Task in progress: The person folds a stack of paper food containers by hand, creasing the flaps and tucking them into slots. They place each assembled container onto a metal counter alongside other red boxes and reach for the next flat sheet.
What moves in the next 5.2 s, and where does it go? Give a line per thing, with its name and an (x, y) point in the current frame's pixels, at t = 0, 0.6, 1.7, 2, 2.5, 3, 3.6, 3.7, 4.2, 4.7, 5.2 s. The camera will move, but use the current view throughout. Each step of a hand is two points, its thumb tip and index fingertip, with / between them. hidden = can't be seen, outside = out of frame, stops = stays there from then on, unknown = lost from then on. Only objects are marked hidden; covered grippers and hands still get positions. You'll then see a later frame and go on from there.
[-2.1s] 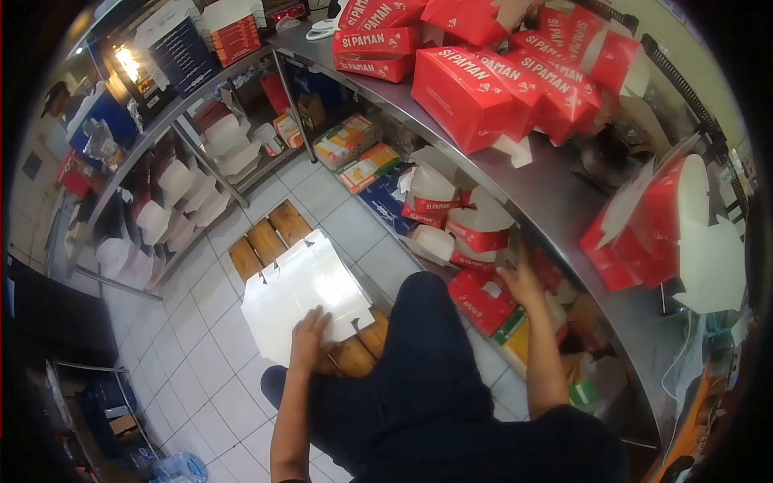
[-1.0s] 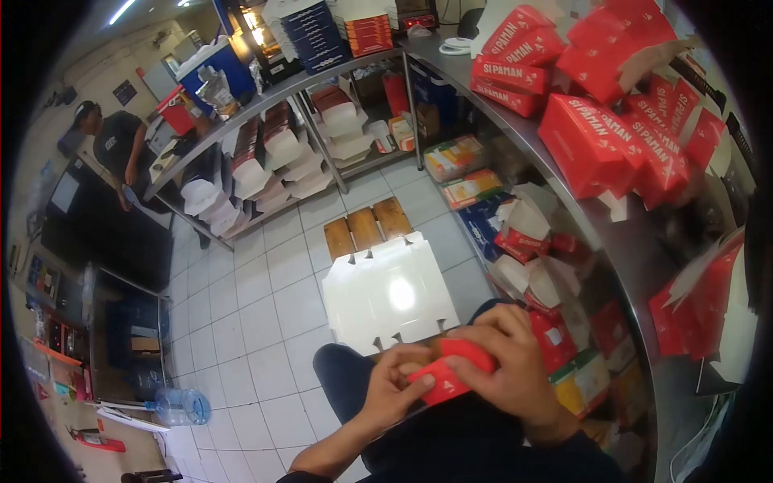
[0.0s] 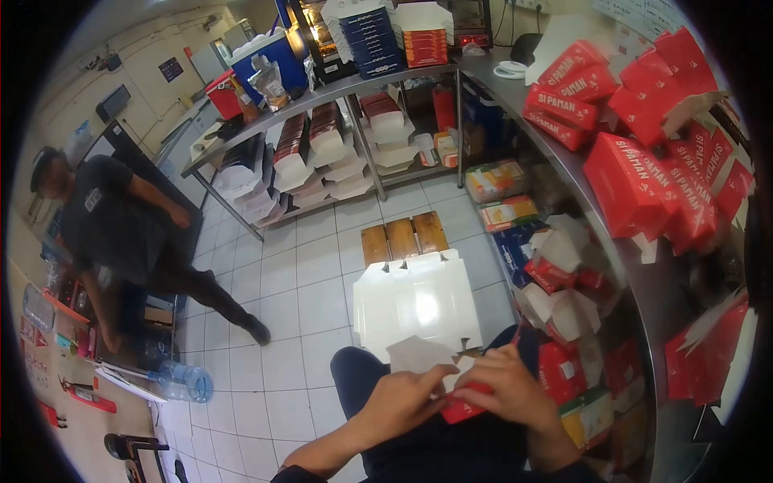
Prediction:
red and white paper food box: (453, 377) (447, 317) (475, 339) (456, 362) (422, 361) (559, 285) (501, 305) stops
red and white paper food box: (415, 299) (415, 299) (415, 299) (415, 299) (415, 299) (424, 306) (428, 297) (429, 297) (444, 379) (409, 373) (466, 360)
left hand: (449, 404)/(452, 371) (454, 396)/(438, 340) (434, 362)/(450, 359) (440, 367)/(435, 373) (446, 355)/(436, 358) (444, 353)/(449, 324) (436, 319)/(441, 311) (434, 319)/(440, 311) (416, 387)/(426, 378) (399, 374)/(381, 347) (408, 380)/(407, 371)
right hand: (459, 400)/(462, 391) (510, 334)/(516, 310) (514, 361)/(519, 328) (509, 335)/(502, 322) (461, 384)/(473, 348) (589, 323)/(612, 305) (494, 354)/(515, 327) (484, 348)/(508, 319) (478, 353)/(487, 342) (462, 374)/(467, 359) (499, 371)/(496, 357)

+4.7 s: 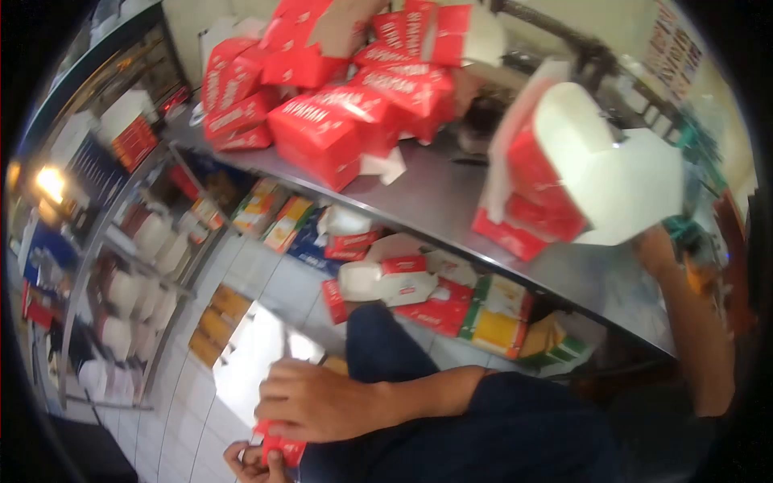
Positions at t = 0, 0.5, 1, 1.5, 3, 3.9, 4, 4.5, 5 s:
red and white paper food box: (280, 441) (307, 397) (301, 427) (284, 416) (273, 420) (285, 428) (289, 423) (298, 399) (440, 250)
left hand: (270, 449)/(245, 439) (285, 446)/(278, 440) (306, 451)/(301, 449) (307, 448)/(277, 430) (266, 435)/(274, 420) (262, 451)/(274, 462) (263, 441)/(275, 458) (282, 386)/(277, 387) (308, 379)/(279, 365)
right hand: (280, 429)/(273, 416) (307, 403)/(294, 394) (322, 446)/(310, 442) (299, 413)/(285, 405) (297, 431)/(277, 411) (287, 405)/(277, 392) (287, 395)/(284, 378) (326, 402)/(306, 364) (451, 275)/(476, 256)

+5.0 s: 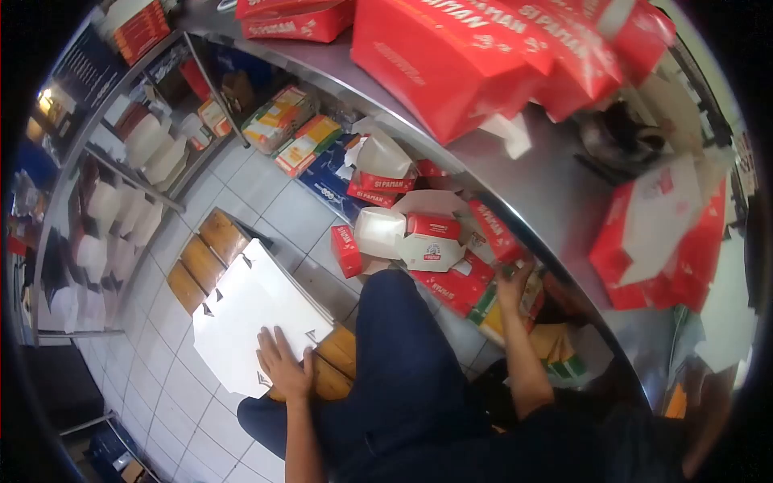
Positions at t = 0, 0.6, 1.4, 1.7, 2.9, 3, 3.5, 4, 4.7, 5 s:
red and white paper food box: (347, 250) (342, 252) (417, 240) (468, 269) (450, 279) stops
red and white paper food box: (257, 320) (257, 320) (257, 320) (257, 320) (256, 322) (249, 322) (318, 451) (353, 444) (337, 393) (328, 388)
red and white paper food box: (423, 235) (423, 235) (454, 212) hidden hidden hidden hidden hidden hidden hidden
left hand: (308, 349)/(276, 329) (309, 347)/(276, 330) (307, 349)/(275, 329) (305, 348)/(274, 330) (299, 364)/(292, 346) (282, 359)/(280, 349) (334, 480)/(321, 458) (340, 464)/(314, 442) (315, 452)/(311, 433) (349, 464)/(321, 442)
right hand: (494, 261)/(526, 249) (339, 247)/(359, 236) (440, 237)/(446, 225) (494, 258)/(491, 250) (477, 327)/(481, 311) (455, 326)/(455, 309) (311, 456)/(302, 432) outside (363, 466)/(344, 457) (373, 479)/(353, 474)

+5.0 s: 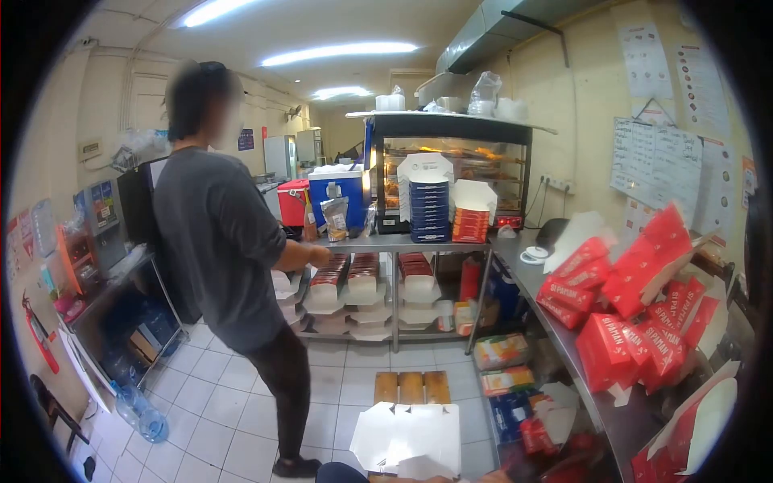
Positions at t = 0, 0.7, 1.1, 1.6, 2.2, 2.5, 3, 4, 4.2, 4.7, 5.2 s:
red and white paper food box: (479, 464) (455, 468) (431, 472) (424, 463) (462, 451) (462, 464) (458, 476) outside stops
red and white paper food box: (406, 437) (406, 437) (406, 437) (406, 437) (406, 437) (406, 437) (406, 437) (428, 433) (456, 430) outside outside
left hand: outside outside (406, 461)/(423, 462) (416, 472)/(428, 471) outside outside outside (425, 449)/(425, 449) (435, 448)/(438, 447) outside outside/(424, 475)
right hand: outside (498, 465)/(492, 457) outside outside/(443, 482) (477, 480)/(483, 462) (478, 471)/(467, 462) outside outside outside/(520, 473) (478, 476)/(481, 470) (475, 479)/(477, 469)

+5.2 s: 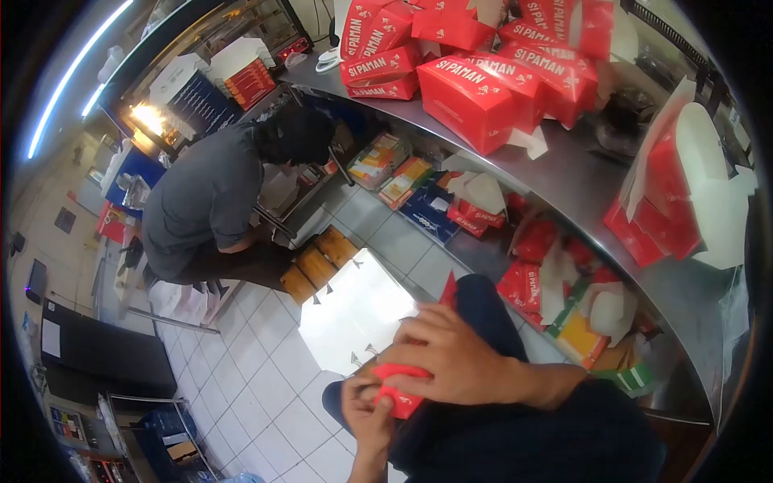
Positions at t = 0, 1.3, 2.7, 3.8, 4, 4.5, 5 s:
red and white paper food box: (405, 380) (410, 359) (393, 374) (398, 396) (408, 380) (411, 368) (575, 263)
left hand: (388, 401)/(369, 373) (390, 403)/(365, 373) (352, 404)/(366, 374) (349, 423)/(357, 429) (362, 400)/(368, 420) (374, 377)/(360, 362) (388, 346)/(382, 320)
right hand: (394, 383)/(390, 363) (406, 349)/(417, 309) (389, 411)/(379, 386) (399, 373)/(389, 351) (401, 376)/(393, 358) (436, 392)/(423, 347) (564, 324)/(595, 295)

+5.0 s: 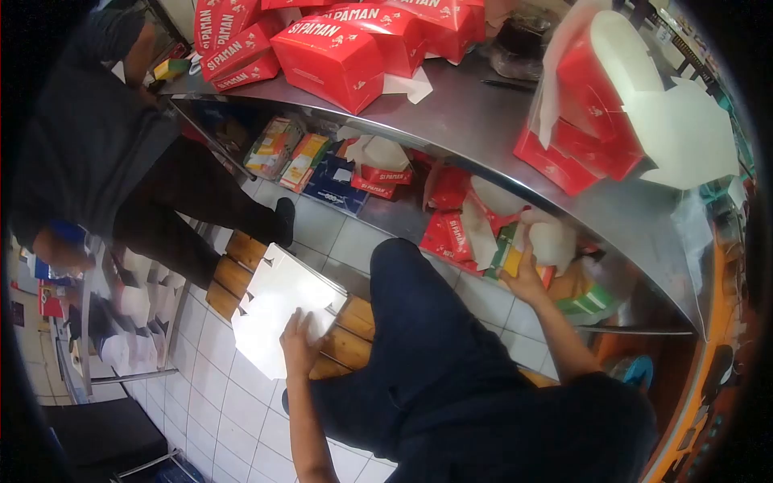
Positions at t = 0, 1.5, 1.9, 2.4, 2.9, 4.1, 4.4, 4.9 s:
red and white paper food box: (285, 310) (309, 403) (325, 378) (314, 395) (309, 394) (280, 385) (269, 406) (250, 396)
left hand: (322, 338)/(307, 313) (319, 409)/(289, 381) (321, 394)/(309, 381) (307, 406)/(287, 396) (320, 406)/(298, 397) (260, 392)/(274, 374) (263, 399)/(266, 377) (286, 409)/(278, 383)
right hand: (500, 268)/(526, 231) (327, 398)/(310, 388) (332, 365)/(318, 357) (319, 386)/(314, 378) (328, 405)/(324, 397) (325, 402)/(303, 412) (329, 399)/(303, 395) (314, 403)/(289, 379)

